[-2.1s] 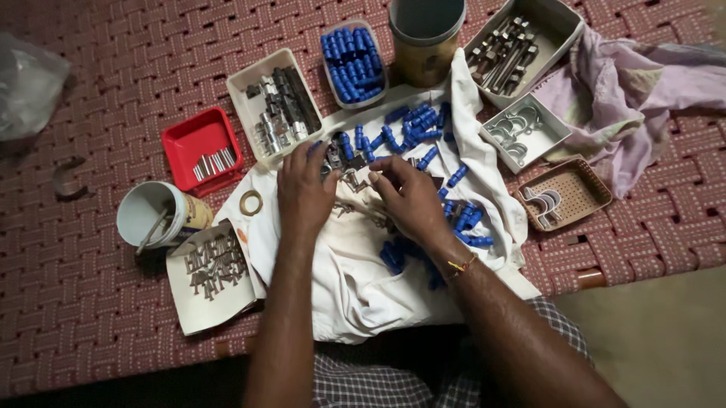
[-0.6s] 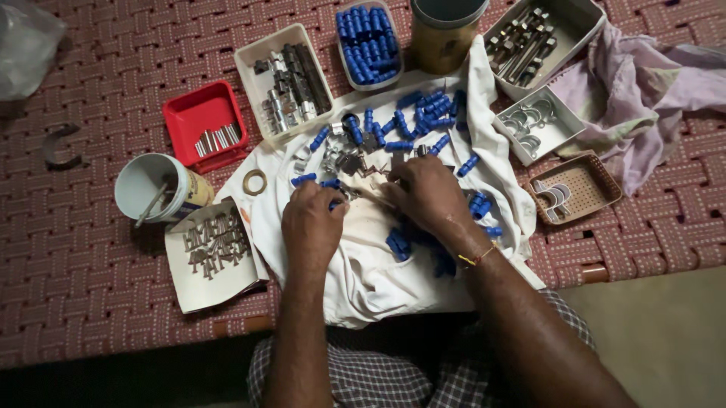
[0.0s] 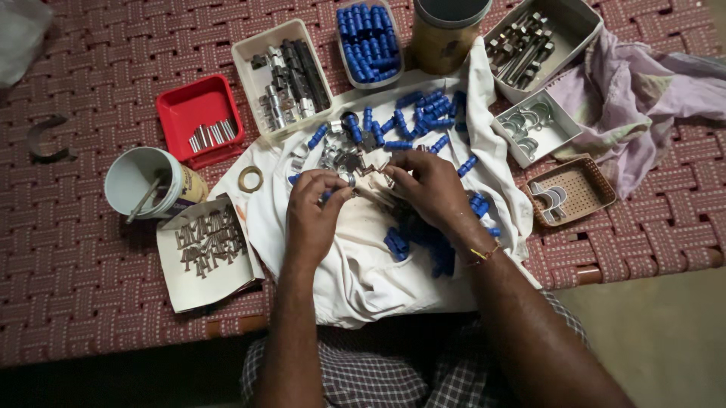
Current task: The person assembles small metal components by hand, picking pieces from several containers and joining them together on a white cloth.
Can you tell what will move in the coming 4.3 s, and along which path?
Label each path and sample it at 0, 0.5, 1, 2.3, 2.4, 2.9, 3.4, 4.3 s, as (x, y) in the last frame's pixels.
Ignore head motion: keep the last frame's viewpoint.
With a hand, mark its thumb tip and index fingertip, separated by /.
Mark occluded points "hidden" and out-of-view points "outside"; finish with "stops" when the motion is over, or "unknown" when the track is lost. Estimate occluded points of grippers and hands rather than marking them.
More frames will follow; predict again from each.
curved silver half-ring: (349, 184) (368, 187) (370, 184) (568, 123) (568, 123) (565, 124) (566, 123) hidden
left hand: (348, 191)/(344, 185) (363, 193)/(361, 189) (372, 193)/(369, 169) (390, 198)/(385, 179) (392, 197)/(386, 178) (392, 198)/(387, 181) (388, 193)/(381, 176) (315, 172)/(312, 164)
right hand: (389, 173)/(394, 167) (375, 186)/(371, 175) (373, 190)/(372, 176) (577, 120)/(585, 117) (576, 122)/(583, 118) (569, 116)/(581, 121) (576, 104)/(587, 123) (466, 120)/(480, 127)

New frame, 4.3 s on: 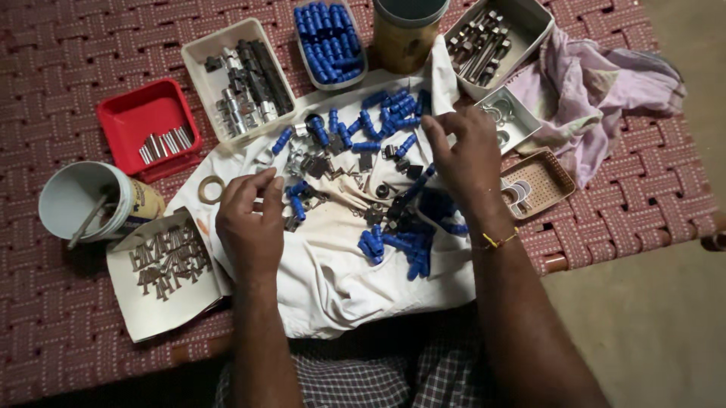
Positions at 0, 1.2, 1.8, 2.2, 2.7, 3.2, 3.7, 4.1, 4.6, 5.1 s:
blue ribbed cylindrical piece: (297, 188) (293, 191) (279, 183) (306, 175) (332, 159) (343, 145) (337, 63) (333, 6) hidden hidden
left hand: (276, 180)/(272, 172) (305, 198)/(292, 178) (272, 188)/(263, 178) (293, 182)/(287, 168) (308, 178)/(304, 165) (298, 167)/(296, 156) (288, 165)/(291, 158) (293, 163)/(296, 158) (287, 157)/(294, 156) (224, 158)/(227, 155)
right hand: (424, 121)/(436, 128) (341, 198)/(349, 195) (327, 213)/(338, 206) (325, 196)/(327, 168) (340, 170)/(341, 156) (353, 142)/(349, 134) (327, 33)/(330, 30) outside/(345, 2) (332, 46)/(340, 32) (357, 161)/(369, 150)

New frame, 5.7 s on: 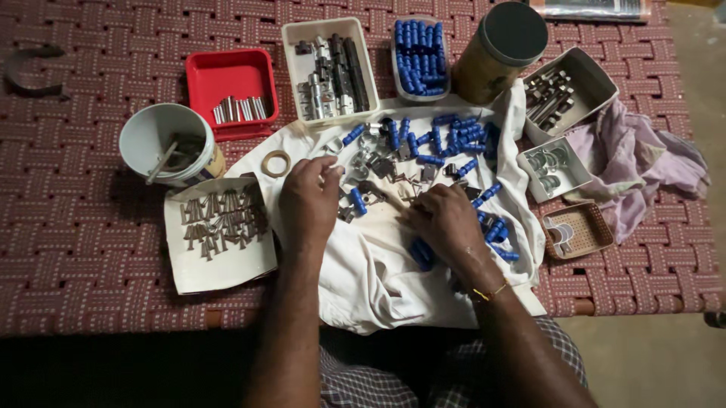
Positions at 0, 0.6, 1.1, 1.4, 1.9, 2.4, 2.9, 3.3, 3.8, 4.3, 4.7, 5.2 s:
curved silver half-shell: hidden hidden (374, 189) (399, 199) (432, 187) (486, 180) (587, 204) (582, 215) (562, 231) (551, 238) stops
left hand: (340, 167)/(333, 161) (345, 180)/(344, 182) (376, 187)/(372, 185) (398, 200)/(392, 198) (433, 218)/(428, 202) (425, 207)/(419, 197) (430, 211)/(426, 202) (434, 215)/(431, 206) (435, 213)/(433, 203) (432, 211)/(427, 203) (399, 187)/(395, 178) (350, 177)/(342, 169)
right hand: (406, 217)/(414, 207) (398, 221)/(405, 214) (410, 203)/(418, 185) (416, 199)/(423, 189) (444, 186)/(443, 180) (502, 180)/(498, 174) (601, 194)/(605, 194) (597, 229)/(601, 223) (581, 234)/(579, 227) (584, 222)/(584, 217) (542, 181)/(547, 182) (438, 194)/(443, 197)

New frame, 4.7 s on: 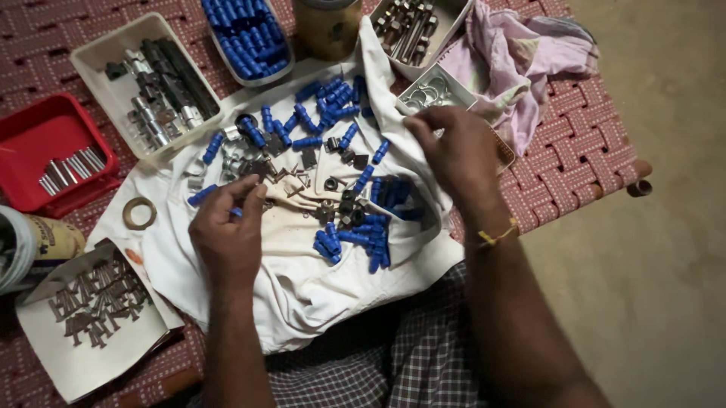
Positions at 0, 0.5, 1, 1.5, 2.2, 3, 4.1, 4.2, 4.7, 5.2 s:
curved silver half-ring: hidden hidden hidden hidden hidden hidden (271, 198) (274, 192) (427, 116) (442, 118)
left hand: (259, 189)/(252, 181) (201, 200)/(191, 193) (149, 214)/(140, 211) (175, 220)/(168, 211) (249, 214)/(225, 184) (249, 205)/(224, 183) (245, 207)/(240, 188) (246, 206)/(248, 188) (260, 203)/(263, 191) (260, 201)/(264, 188)
right hand: (407, 122)/(416, 120) (299, 182)/(312, 180) (293, 196)/(303, 195) (295, 219)/(305, 215) (285, 226)/(295, 218) (283, 234)/(292, 220) (285, 215)/(288, 209) (289, 209)/(296, 201) (432, 122)/(437, 118) (449, 123)/(455, 118)

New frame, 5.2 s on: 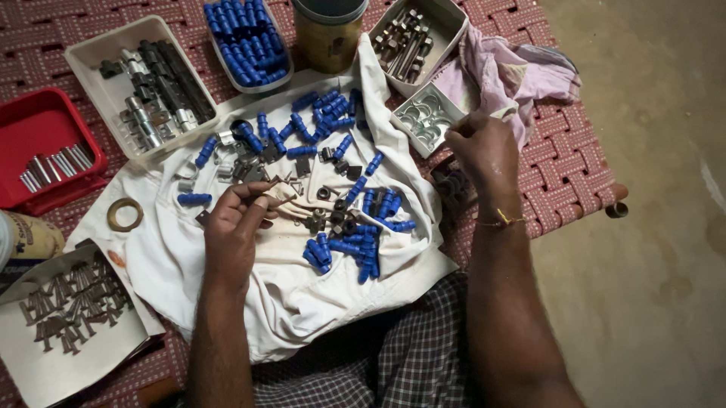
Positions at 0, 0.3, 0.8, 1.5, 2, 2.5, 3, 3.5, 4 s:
blue ribbed cylindrical piece: (356, 189) (356, 189) (356, 189) (356, 189) (356, 189) (345, 187) (297, 171) (255, 195) (264, 147)
left hand: (264, 199)/(269, 187) (265, 199)/(268, 187) (261, 197)/(264, 185) (237, 187)/(241, 181) (234, 187)/(239, 183) (247, 190)/(253, 186) (269, 193)/(274, 187) (258, 192)/(265, 190) (250, 184)/(257, 173)
right hand: (450, 136)/(456, 132) (445, 136)/(451, 134) (447, 128)/(452, 132) (392, 125)/(396, 125) (371, 174)/(353, 170) (357, 186)/(350, 176) (318, 184)/(313, 165) (281, 209)/(276, 191) (292, 152)/(292, 139)

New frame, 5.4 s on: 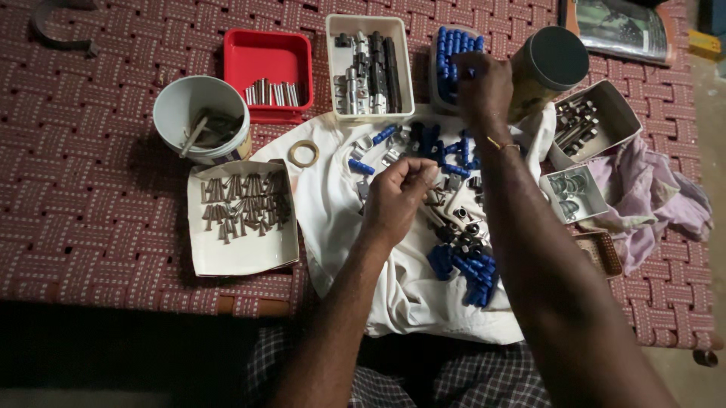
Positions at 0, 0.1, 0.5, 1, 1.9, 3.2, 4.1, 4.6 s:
blue ribbed cylindrical piece: (374, 213) (374, 213) (374, 213) (374, 213) (374, 213) (374, 213) (378, 220) (388, 205)
left hand: (433, 170)/(436, 169) (432, 170)/(433, 169) (435, 168)/(437, 167) (433, 170)/(436, 168) (411, 159)/(415, 157) (389, 211)/(380, 191) (392, 221)/(382, 208) (399, 211)/(388, 207)
right hand: (462, 72)/(453, 63) (461, 74)/(455, 62) (448, 70)/(448, 65) (454, 63)/(451, 61) (485, 193)/(478, 188) (432, 232)/(437, 227) (421, 242)/(424, 234) (416, 236)/(422, 232)

